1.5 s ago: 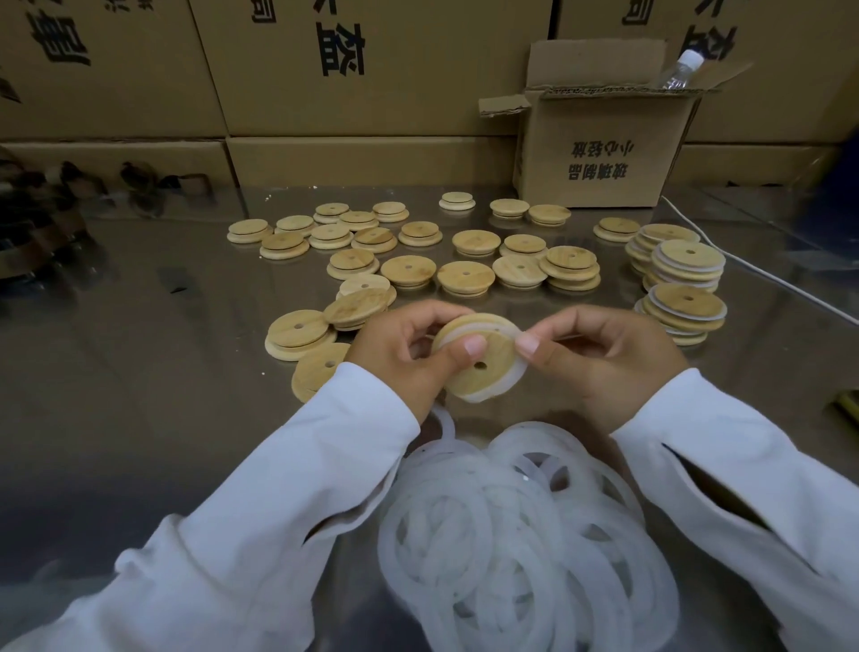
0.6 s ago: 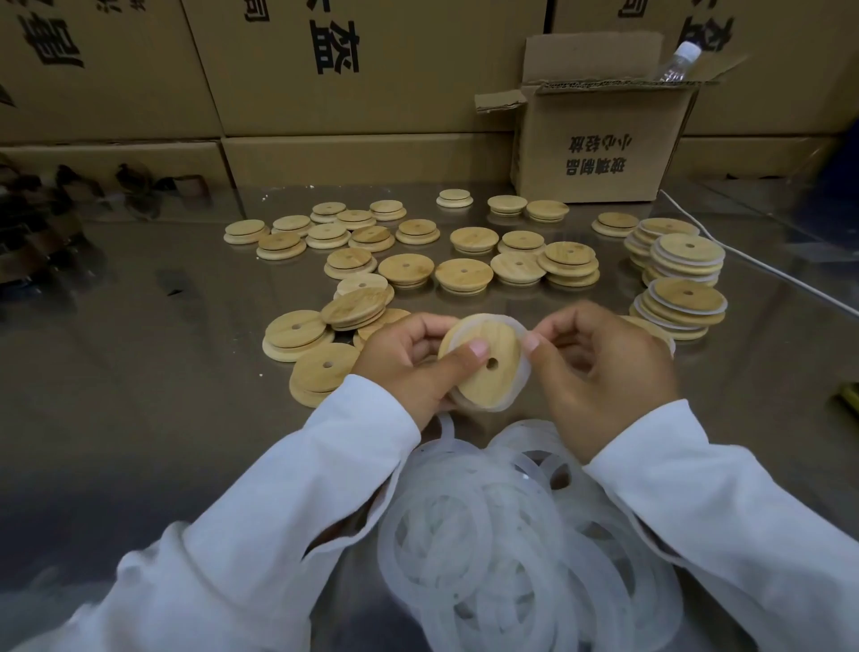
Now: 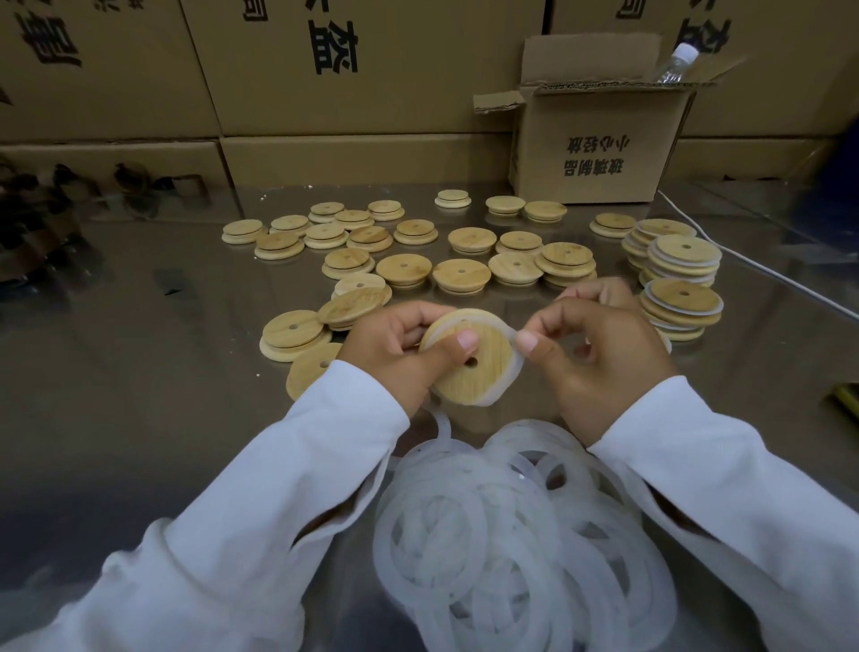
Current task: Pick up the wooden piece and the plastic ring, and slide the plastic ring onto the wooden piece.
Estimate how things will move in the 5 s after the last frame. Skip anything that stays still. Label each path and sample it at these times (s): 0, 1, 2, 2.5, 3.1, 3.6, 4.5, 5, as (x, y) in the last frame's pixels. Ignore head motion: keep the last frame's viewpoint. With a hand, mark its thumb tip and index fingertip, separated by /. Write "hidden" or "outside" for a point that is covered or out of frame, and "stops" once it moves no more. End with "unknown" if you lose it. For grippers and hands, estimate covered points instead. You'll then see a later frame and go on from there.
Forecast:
round wooden lid with hole: (471, 358) (462, 353) (456, 348) (455, 344) (455, 347) (460, 339) (459, 346) (460, 347)
translucent plastic ring: (476, 359) (465, 351) (459, 348) (458, 344) (458, 347) (463, 339) (462, 347) (462, 347)
left hand: (475, 335)/(479, 320) (467, 324)/(466, 311) (450, 317)/(457, 307) (448, 317)/(454, 306) (451, 322)/(454, 309) (455, 319)/(457, 303) (451, 327)/(458, 310) (449, 328)/(459, 312)
right hand: (513, 333)/(519, 341) (499, 339)/(505, 353) (492, 342)/(495, 350) (487, 355)/(489, 371) (489, 359)/(494, 379) (494, 353)/(495, 372) (496, 356)/(499, 374) (488, 354)/(498, 369)

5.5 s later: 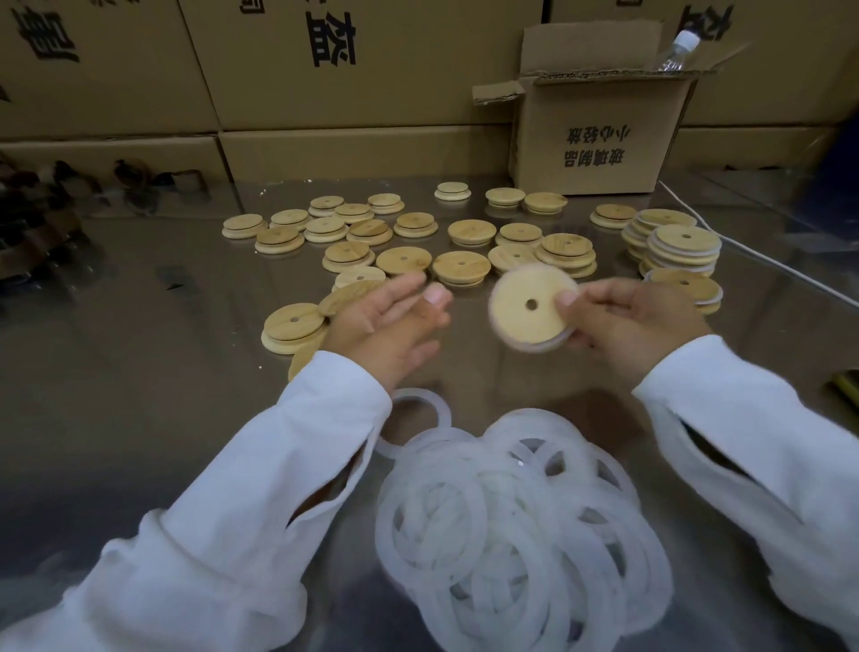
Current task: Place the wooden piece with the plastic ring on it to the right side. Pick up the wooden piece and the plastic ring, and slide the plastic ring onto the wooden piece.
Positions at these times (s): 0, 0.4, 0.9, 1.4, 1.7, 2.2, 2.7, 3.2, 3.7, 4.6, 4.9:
round wooden lid with hole: (533, 308) (635, 307) stops
translucent plastic ring: (533, 311) (635, 311) stops
round wooden lid with hole: (303, 359) (303, 359) (338, 356) (406, 314) (480, 337) (428, 312) (401, 294) (401, 295) (399, 297) (455, 357) (452, 351)
translucent plastic ring: (411, 423) (411, 423) (411, 423) (411, 423) (411, 423) (411, 423) (385, 442) (391, 445) (389, 449) (480, 361) (481, 360)
left hand: (443, 293)/(434, 273) (339, 281)/(333, 261) (366, 349)/(332, 309) (441, 332)/(403, 229) (523, 393)/(517, 257) (427, 297)/(442, 306) (402, 270)/(406, 285) (399, 275)/(405, 293) (397, 276)/(401, 291) (458, 310)/(470, 321) (464, 331)/(469, 322)
right hand: (549, 293)/(553, 303) (670, 289)/(660, 316) (653, 276)/(654, 268) (548, 290)/(554, 280) (484, 342)/(480, 335) (485, 323)/(474, 327) (404, 411)/(430, 420) (411, 413)/(395, 393) (412, 414)/(392, 418) (478, 333)/(480, 321) (480, 327)/(485, 300)

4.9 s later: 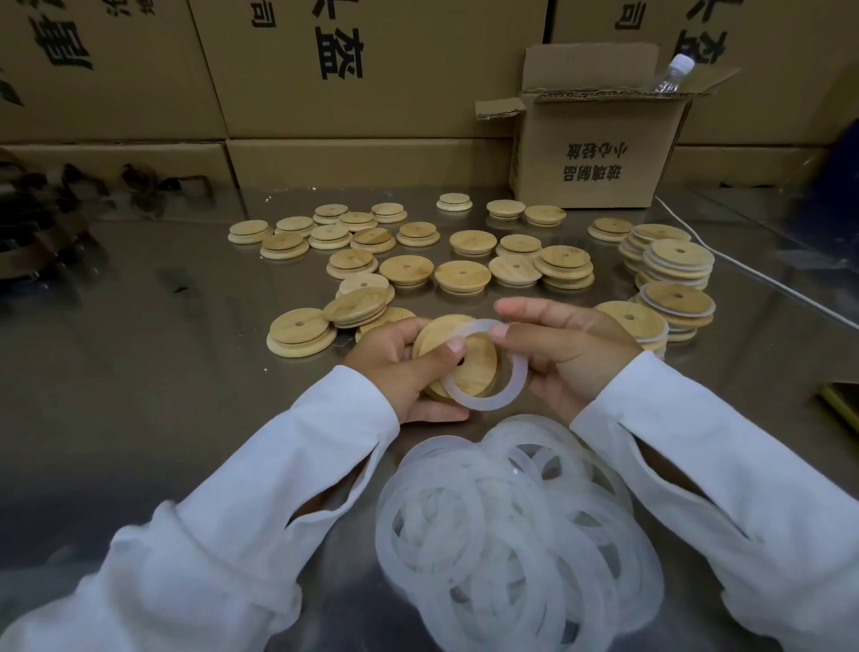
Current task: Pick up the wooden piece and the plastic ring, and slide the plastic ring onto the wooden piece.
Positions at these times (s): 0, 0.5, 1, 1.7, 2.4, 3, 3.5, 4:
round wooden lid with hole: (455, 356) (453, 351) (472, 359) (476, 356) (467, 334) (469, 341) (466, 361) (462, 349)
translucent plastic ring: (483, 364) (475, 352) (473, 348) (476, 349) (471, 330) (470, 336) (465, 356) (461, 344)
left hand: (466, 337)/(470, 329) (455, 323)/(466, 320) (461, 327)/(479, 329) (466, 330)/(481, 321) (453, 311)/(472, 299) (456, 318)/(470, 308) (466, 333)/(470, 321) (468, 327)/(461, 290)
right hand: (482, 334)/(487, 308) (487, 319)/(488, 330) (490, 314)/(497, 323) (494, 304)/(499, 315) (501, 295)/(504, 306) (500, 315)/(498, 314) (487, 327)/(492, 330) (493, 322)/(496, 328)

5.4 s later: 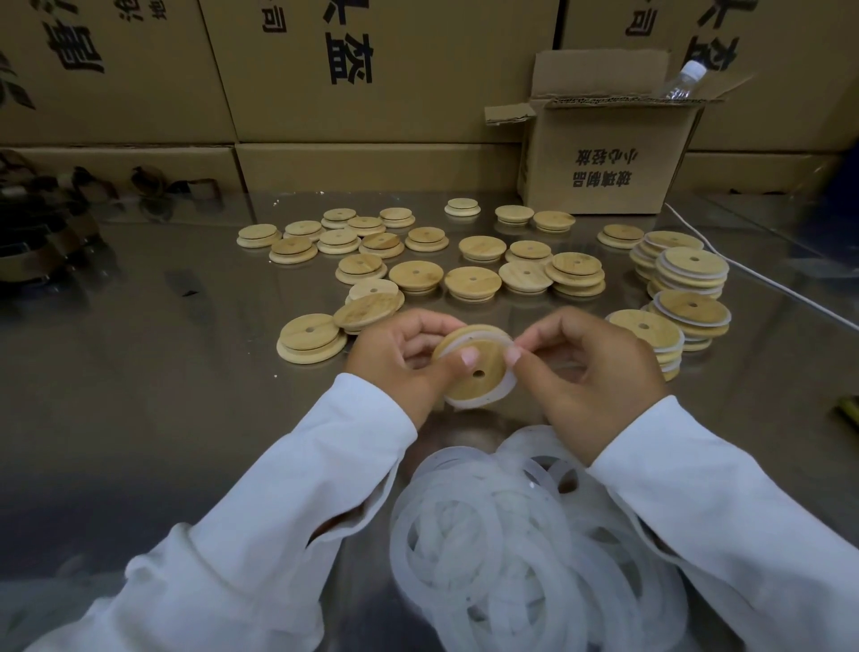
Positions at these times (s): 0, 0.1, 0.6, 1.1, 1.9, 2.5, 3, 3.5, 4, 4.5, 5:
round wooden lid with hole: (475, 366) (475, 363) (476, 344) (491, 356) (476, 367) (479, 392) (485, 377) (479, 369) (466, 359) (466, 359) (472, 367)
translucent plastic ring: (478, 370) (478, 367) (479, 348) (493, 357) (480, 371) (479, 393) (489, 378) (483, 371) (467, 358) (466, 359) (472, 369)
left hand: (478, 351)/(475, 328) (478, 349)/(474, 328) (462, 329)/(462, 309) (481, 356)/(469, 325) (473, 338)/(483, 319) (501, 365)/(497, 341) (491, 349)/(503, 323) (492, 352)/(503, 320) (467, 331)/(474, 304) (464, 328)/(472, 302) (476, 340)/(478, 314)
right hand: (503, 345)/(510, 352) (507, 340)/(510, 352) (513, 326)/(518, 335) (524, 330)/(525, 342) (506, 338)/(509, 346) (500, 353)/(506, 364) (520, 330)/(527, 353) (512, 335)/(518, 355) (510, 327)/(515, 336) (514, 335)/(522, 348) (495, 350)/(506, 353)

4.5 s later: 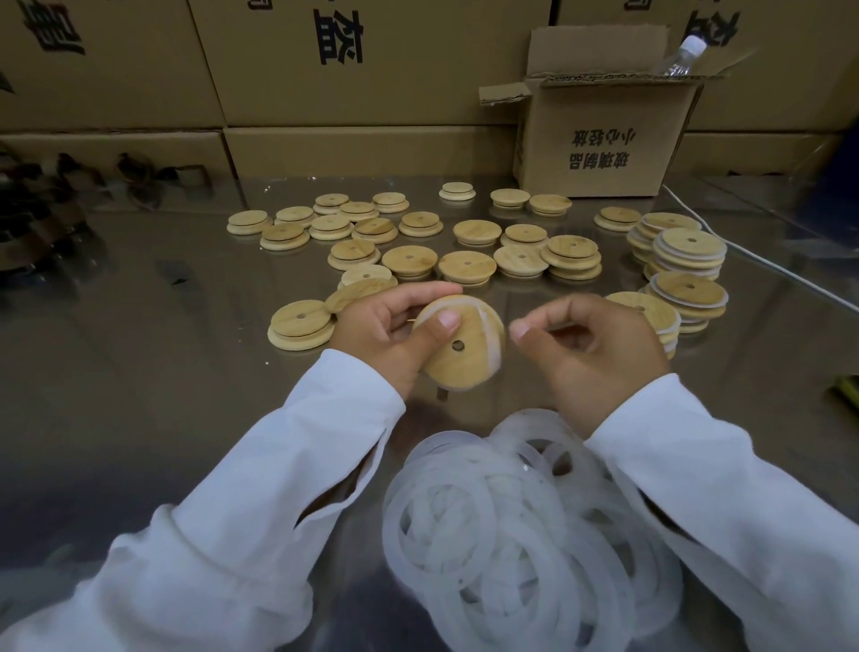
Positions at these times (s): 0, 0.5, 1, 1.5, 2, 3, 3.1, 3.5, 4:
round wooden lid with hole: (459, 343) (467, 350) (466, 353) (460, 356) (460, 361) (456, 364) (452, 363) (457, 362) (462, 364)
translucent plastic ring: (459, 343) (465, 352) (473, 351) (465, 354) (464, 356) (462, 364) (460, 362) (463, 363) (468, 364)
left hand: (456, 311)/(465, 284) (469, 323)/(470, 296) (465, 321)/(474, 295) (457, 323)/(468, 299) (457, 328)/(465, 303) (457, 330)/(466, 304) stops
right hand: (508, 318)/(515, 331) (488, 333)/(499, 336) (499, 324)/(508, 338) (490, 338)/(498, 349) (498, 356)/(500, 350) (490, 367)/(505, 359) (488, 363)/(509, 355) (493, 363)/(517, 357) (498, 356)/(534, 352)

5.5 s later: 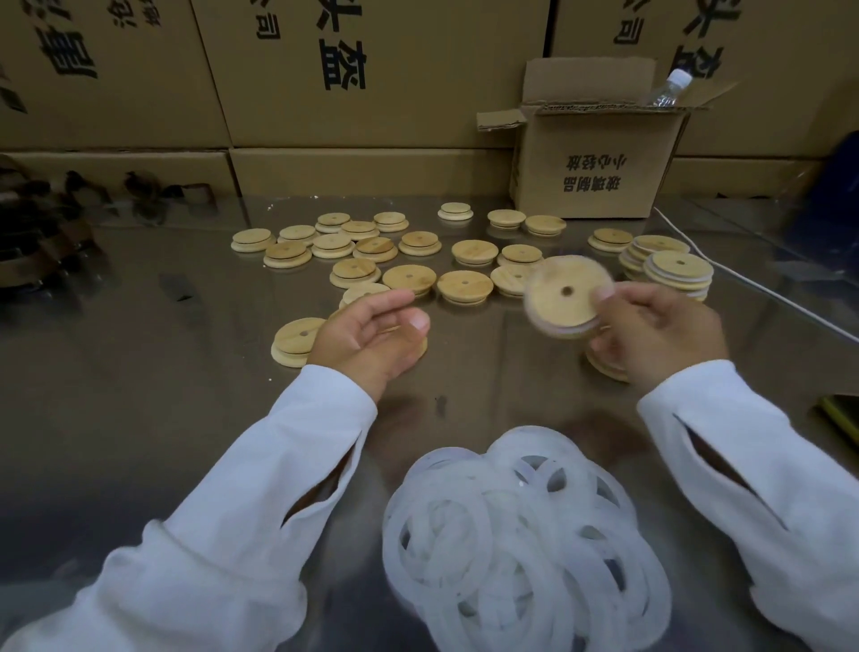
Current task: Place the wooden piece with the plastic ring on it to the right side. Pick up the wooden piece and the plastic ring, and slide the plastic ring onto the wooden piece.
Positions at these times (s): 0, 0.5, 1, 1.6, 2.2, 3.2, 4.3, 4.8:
round wooden lid with hole: (568, 296) (634, 314) (630, 309) stops
translucent plastic ring: (568, 300) (630, 321) hidden hidden (635, 319) stops
round wooden lid with hole: (365, 309) (370, 312) (373, 314) (361, 317) (456, 316) (501, 365) (497, 358) (495, 357)
translucent plastic ring: (446, 479) (446, 479) (446, 479) (446, 479) (441, 480) (504, 358) (497, 354) (495, 350)
left hand: (424, 318)/(418, 292) (383, 313)/(378, 291) (386, 322)/(365, 296) (379, 290)/(361, 311) (419, 268)/(447, 304) (468, 307)/(505, 335) (476, 330)/(501, 322) (474, 327)/(496, 320)
right hand: (594, 287)/(597, 289) (672, 311)/(666, 308) (595, 303)/(593, 291) (571, 319)/(571, 302) (435, 458)/(439, 450) (527, 329)/(526, 329) (523, 326)/(524, 331) (521, 325)/(526, 331)

